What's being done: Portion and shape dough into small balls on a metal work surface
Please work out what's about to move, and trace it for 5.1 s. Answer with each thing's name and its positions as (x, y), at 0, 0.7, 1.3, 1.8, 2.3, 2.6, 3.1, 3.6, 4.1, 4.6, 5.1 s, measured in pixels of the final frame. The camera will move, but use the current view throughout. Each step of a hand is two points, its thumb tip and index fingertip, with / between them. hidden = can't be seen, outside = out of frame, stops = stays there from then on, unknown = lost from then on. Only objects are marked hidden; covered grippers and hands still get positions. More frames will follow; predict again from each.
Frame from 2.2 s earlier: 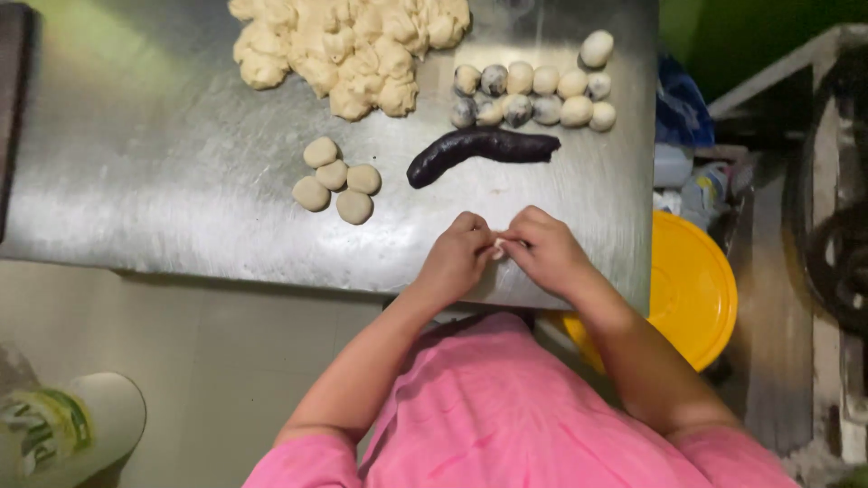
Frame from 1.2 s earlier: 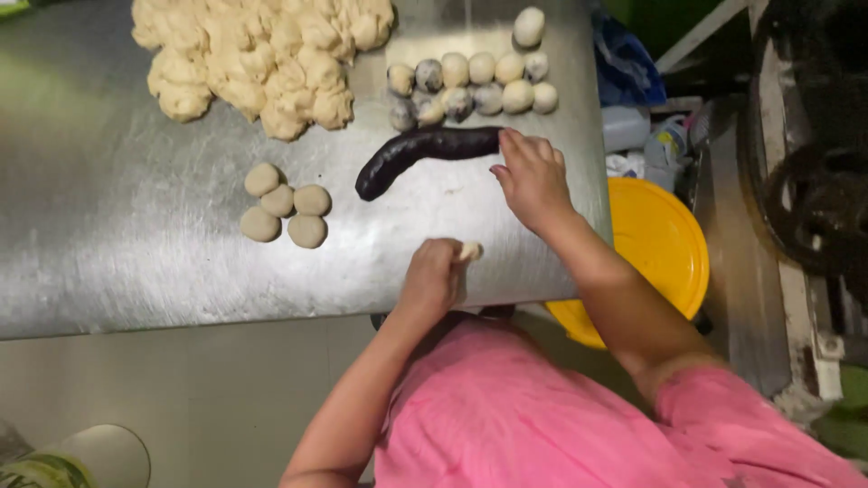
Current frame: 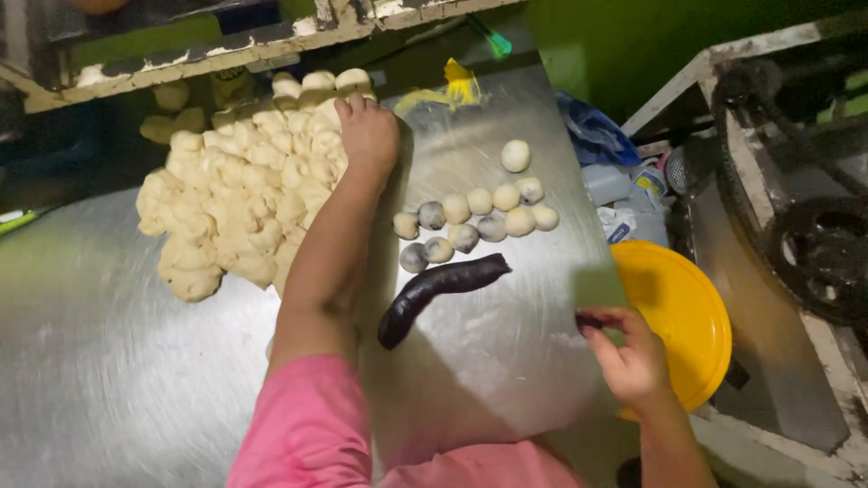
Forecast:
small pale dough piece: (355, 89) (499, 360) (488, 405) (483, 378) (486, 381) (457, 408) (409, 414) (356, 420) (299, 427) stops
small pale dough piece: hidden hidden hidden hidden hidden hidden (347, 88) (399, 76) (500, 398) (460, 423) (488, 401)
bit of purple filling: (589, 321) (524, 370) hidden hidden hidden hidden hidden hidden hidden hidden hidden
bit of purple filling: hidden hidden hidden hidden hidden hidden (563, 273) (614, 299) (519, 401) hidden hidden
left hand: (383, 122)/(382, 119) (510, 394)/(501, 363) (476, 435)/(479, 407) (468, 410)/(471, 397) (476, 397)/(460, 370) (467, 428)/(449, 416) (341, 230)/(316, 203) (371, 104)/(389, 101) (503, 407)/(503, 398) (445, 432)/(455, 418) (498, 432)/(485, 380)
right hand: (589, 329)/(589, 315) (514, 379)/(500, 353) (491, 404)/(484, 393) (488, 402)/(487, 399) (510, 384)/(506, 357) (489, 291)/(478, 263) (559, 277)/(556, 266) (603, 300)/(614, 287) (522, 408)/(505, 348) (482, 427)/(461, 403) (506, 392)/(503, 380)

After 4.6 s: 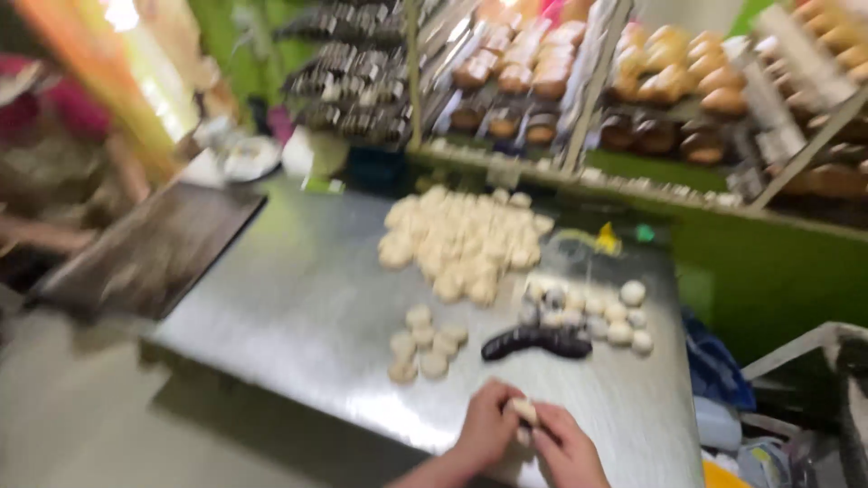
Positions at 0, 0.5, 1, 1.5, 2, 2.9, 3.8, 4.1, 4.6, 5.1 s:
small pale dough piece: (523, 411) (545, 427) (546, 436) (529, 413) (462, 380) (361, 330) stops
small pale dough piece: hidden hidden hidden hidden hidden (564, 391) (531, 408) (541, 415) (534, 409) (546, 422)
bit of purple filling: hidden hidden hidden hidden (620, 336) (613, 422) hidden hidden hidden hidden
left hand: (510, 409)/(522, 402) (549, 437)/(549, 412) (553, 429)/(540, 441) (529, 415)/(528, 385) (516, 244)/(516, 226) (554, 398)/(565, 393) (530, 411)/(539, 400) (537, 408)/(535, 412) (513, 400)/(509, 376) (549, 425)/(541, 419)
right hand: (535, 435)/(527, 406) (558, 442)/(559, 436) (543, 459)/(551, 414) (572, 347)/(574, 322) (613, 339)/(618, 333) (609, 425)/(600, 400) (550, 418)/(548, 411) (550, 420)/(546, 408) (528, 382)/(527, 361) (561, 342)/(577, 315)

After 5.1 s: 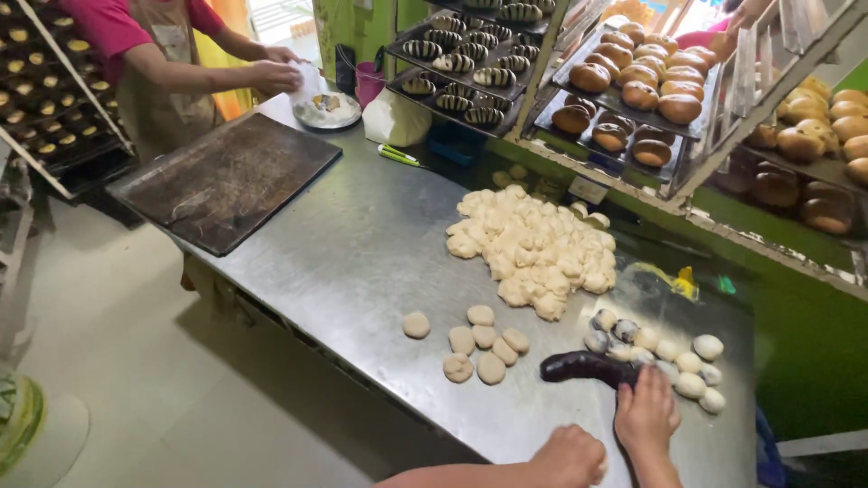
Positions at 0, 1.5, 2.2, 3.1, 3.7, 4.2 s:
small pale dough piece: (597, 468) (441, 307) stops
small pale dough piece: hidden hidden hidden (679, 249) (554, 459) (487, 433)
bit of purple filling: hidden (651, 412) (764, 481) outside (636, 445) hidden
left hand: (599, 471)/(589, 461) (482, 331)/(483, 305) (611, 425)/(607, 404) (664, 253)/(670, 253) (569, 461)/(553, 453) (477, 432)/(488, 428)
right hand: (624, 386)/(647, 362) (642, 404)/(646, 407) (767, 471)/outside (716, 484)/(694, 485) (631, 445)/(624, 439) (636, 382)/(637, 386)

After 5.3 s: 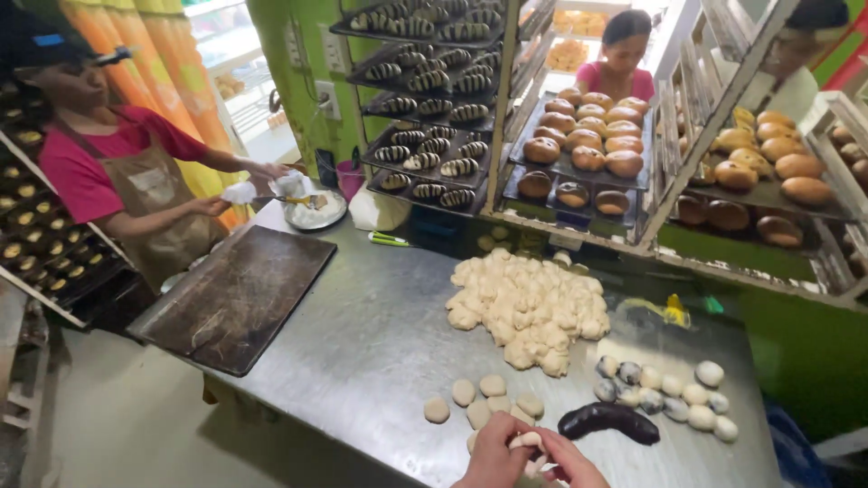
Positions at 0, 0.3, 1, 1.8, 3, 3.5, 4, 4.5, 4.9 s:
small pale dough piece: (529, 445) (521, 445) (567, 473) outside (533, 453) stops
small pale dough piece: hidden hidden hidden hidden hidden hidden (568, 261) (606, 440) (619, 480)
bit of purple filling: hidden hidden hidden hidden hidden (707, 465) outside outside outside
left hand: (532, 444)/(531, 438) (523, 449)/(521, 428) (566, 468)/(570, 465) outside (563, 410)/(562, 397) (573, 325)/(565, 312) (573, 268)/(571, 269) (605, 445)/(606, 449) (613, 486)/(621, 477)
right hand: (539, 480)/(537, 433) (529, 436)/(524, 439) (576, 479)/outside outside (641, 438)/(645, 410) (703, 472)/(707, 467) outside outside outside/(650, 477)

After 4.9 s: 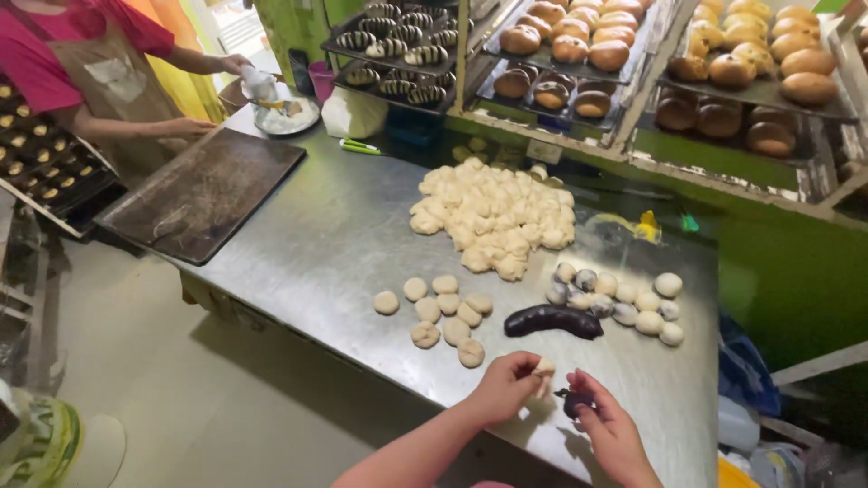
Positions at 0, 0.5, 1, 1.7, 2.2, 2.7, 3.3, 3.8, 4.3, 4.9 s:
small pale dough piece: (544, 371) (509, 398) (552, 388) (538, 400) (540, 423) (562, 404) (554, 401) (486, 340) (454, 317) (421, 292)
small pale dough piece: hidden hidden hidden hidden hidden hidden hidden hidden (549, 156) (566, 158)
bit of purple filling: (574, 401) (582, 431) (559, 415) (561, 410) (538, 434) hidden hidden hidden hidden hidden
bit of purple filling: hidden hidden hidden hidden hidden hidden hidden hidden (616, 337) outside
left hand: (537, 377)/(546, 369) (518, 426)/(514, 421) (550, 396)/(552, 401) (530, 404)/(537, 382) (527, 417)/(541, 405) (553, 407)/(556, 386) (550, 400)/(536, 387) (483, 346)/(481, 319) (505, 225)/(502, 205) (555, 167)/(559, 161)
right hand: (580, 402)/(577, 372) (585, 422)/(580, 405) (560, 419)/(561, 384) (550, 416)/(550, 398) (543, 434)/(553, 410) (569, 419)/(578, 397) (563, 424)/(554, 416) (588, 343)/(596, 318) (616, 342)/(623, 342) outside

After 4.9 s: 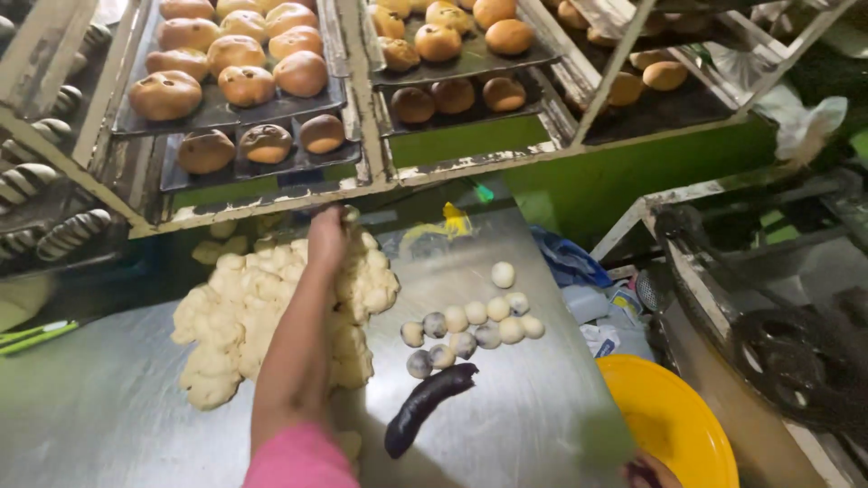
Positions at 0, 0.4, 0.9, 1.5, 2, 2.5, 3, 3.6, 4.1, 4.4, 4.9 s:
small pale dough piece: (347, 216) (465, 474) outside outside outside outside outside (286, 455) stops
small pale dough piece: hidden hidden hidden hidden hidden hidden hidden hidden (213, 259) (164, 338) outside
bit of purple filling: (640, 473) (561, 465) outside hidden hidden hidden hidden hidden hidden hidden hidden
bit of purple filling: hidden hidden hidden hidden hidden hidden hidden hidden (532, 424) (534, 439) outside
left hand: (342, 230)/(342, 221) (464, 473)/(458, 468) outside outside outside outside outside (263, 424)/(253, 418) (243, 277)/(235, 269) (176, 339)/(174, 333) outside
right hand: (625, 470)/(627, 444) (563, 478)/(542, 448) outside outside outside outside (486, 416)/(485, 399) (458, 402)/(463, 381) (527, 426)/(535, 412) (536, 439)/(525, 421) outside

